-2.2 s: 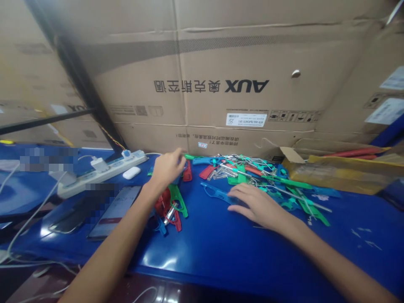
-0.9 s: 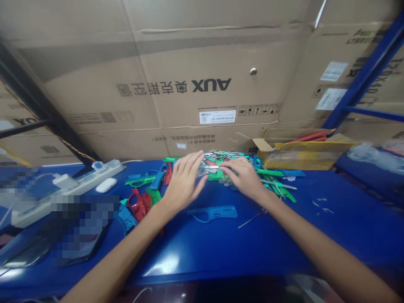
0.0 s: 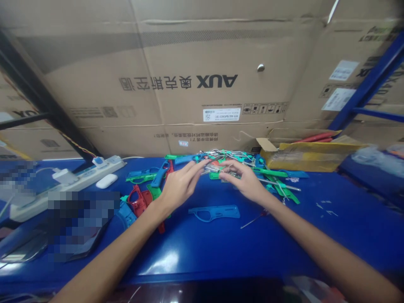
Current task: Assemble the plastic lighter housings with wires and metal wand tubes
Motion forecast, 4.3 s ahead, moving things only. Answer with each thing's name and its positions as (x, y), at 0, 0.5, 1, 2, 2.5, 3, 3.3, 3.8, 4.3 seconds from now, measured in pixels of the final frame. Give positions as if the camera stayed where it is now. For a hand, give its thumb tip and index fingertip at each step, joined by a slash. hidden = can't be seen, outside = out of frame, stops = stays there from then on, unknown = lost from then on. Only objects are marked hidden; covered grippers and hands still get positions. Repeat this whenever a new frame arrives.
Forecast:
metal wand tube with white wires: (220, 171) (215, 169) (214, 171) (210, 177) (205, 180) (202, 182) (195, 182) stops
left hand: (202, 172)/(208, 160) (201, 173)/(207, 163) (206, 179)/(213, 170) (205, 184)/(213, 176) (206, 184)/(212, 177) (209, 185)/(209, 180) (208, 184)/(206, 179) (210, 185)/(204, 185) (210, 183)/(208, 184)
right hand: (220, 175)/(218, 168) (223, 173)/(215, 172) (222, 176)/(220, 179) (223, 181)/(218, 177) (224, 181)/(219, 178) (221, 183)/(216, 181) (222, 182)/(216, 180) (221, 185)/(213, 181) (222, 183)/(210, 179)

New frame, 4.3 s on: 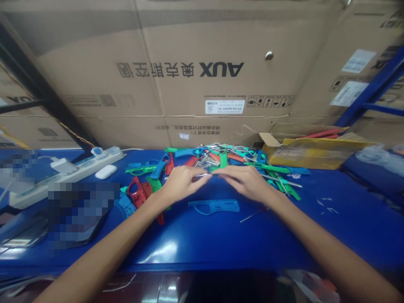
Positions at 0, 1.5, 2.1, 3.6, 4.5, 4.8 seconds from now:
left hand: (210, 176)/(208, 178) (211, 180)/(215, 173) (211, 176)/(218, 175) (211, 181)/(214, 171) (211, 182)/(212, 177) (211, 181)/(210, 176)
right hand: (223, 177)/(211, 172) (222, 179)/(213, 174) (223, 175)/(219, 173) (218, 180)/(213, 176) (217, 180)/(213, 181) (217, 178)/(214, 184)

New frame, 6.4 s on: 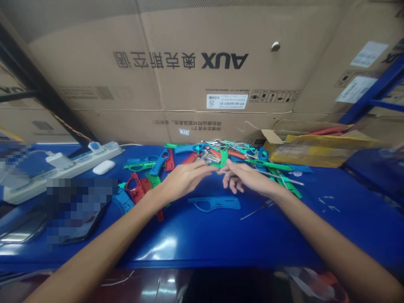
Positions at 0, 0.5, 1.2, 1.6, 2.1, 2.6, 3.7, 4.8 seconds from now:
metal wand tube with white wires: (202, 171) (199, 169) (197, 178) (190, 198) (190, 202) (188, 203) (188, 203) (180, 198)
left hand: (208, 175)/(219, 170) (205, 171)/(212, 166) (200, 181)/(211, 181) (192, 206)/(203, 197) (192, 208)/(205, 205) (191, 208)/(206, 195) (195, 203)/(195, 200) (192, 201)/(202, 200)
right hand: (224, 161)/(218, 176) (232, 171)/(232, 170) (230, 182)/(229, 183) (224, 204)/(220, 202) (227, 209)/(221, 202) (227, 210)/(220, 205) (223, 212)/(216, 209) (221, 206)/(214, 204)

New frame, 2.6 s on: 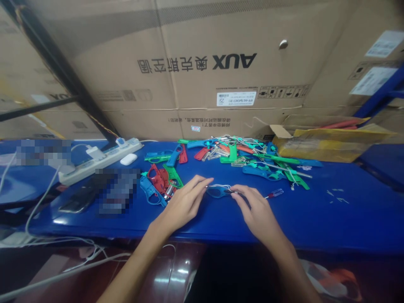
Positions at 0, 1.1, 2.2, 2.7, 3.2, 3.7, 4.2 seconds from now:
blue lighter housing half: (221, 192) (221, 192) (220, 190) (220, 190) (222, 191) (224, 193) (242, 198)
metal wand tube with white wires: (201, 188) (201, 188) (194, 184) (196, 185) (194, 186) (197, 186) (213, 191)
small screwdriver with red and clear handle: (269, 197) (269, 197) (269, 197) (269, 197) (269, 197) (269, 197) (276, 189)
left hand: (204, 192)/(217, 181) (207, 188)/(207, 186) (204, 187)/(213, 187) (206, 188)/(210, 185) (207, 188)/(208, 189) (209, 187)/(210, 190) (225, 193)/(225, 196)
right hand: (235, 195)/(229, 191) (232, 197)/(225, 195) (230, 193)/(223, 192) (231, 193)/(223, 192) (230, 192)/(226, 194) (234, 194)/(228, 197) (253, 198)/(247, 203)

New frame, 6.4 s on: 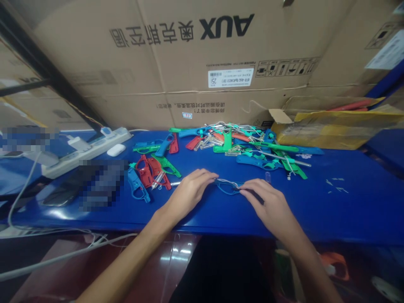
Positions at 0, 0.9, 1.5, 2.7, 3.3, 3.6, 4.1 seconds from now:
blue lighter housing half: (232, 187) (228, 185) (226, 183) (226, 179) (222, 181) (220, 182) (219, 183)
right hand: (243, 190)/(239, 191) (218, 178)/(215, 179) (218, 179)/(215, 182) (227, 186)/(222, 179) (224, 188)/(214, 179) (223, 189)/(214, 179) (222, 188)/(211, 181)

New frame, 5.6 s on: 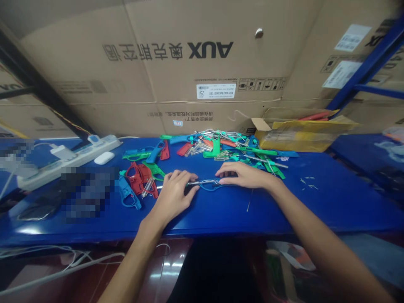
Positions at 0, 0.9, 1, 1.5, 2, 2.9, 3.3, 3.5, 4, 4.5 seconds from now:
blue lighter housing half: (215, 183) (214, 184) (214, 183) (208, 186) (203, 188) (214, 182) (218, 179) stops
metal wand tube with white wires: (186, 184) (182, 186) (182, 186) (181, 187) (175, 188) (178, 180) (183, 180) (184, 179) stops
left hand: (197, 186)/(198, 181) (196, 184)/(197, 186) (196, 184)/(197, 186) (196, 184)/(198, 184) (66, 27)/(114, 53) (196, 166)/(194, 167) (198, 176)/(198, 179) (198, 176)/(198, 179) (198, 175)/(202, 179) (198, 175)/(201, 177)
right hand: (220, 183)/(215, 178) (218, 186)/(215, 182) (218, 186)/(214, 182) (204, 196)/(194, 186) (201, 198)/(193, 187) (201, 181)/(197, 180) (204, 179)/(200, 178) (223, 159)/(220, 159) (235, 159)/(236, 160) (232, 160)/(231, 159)

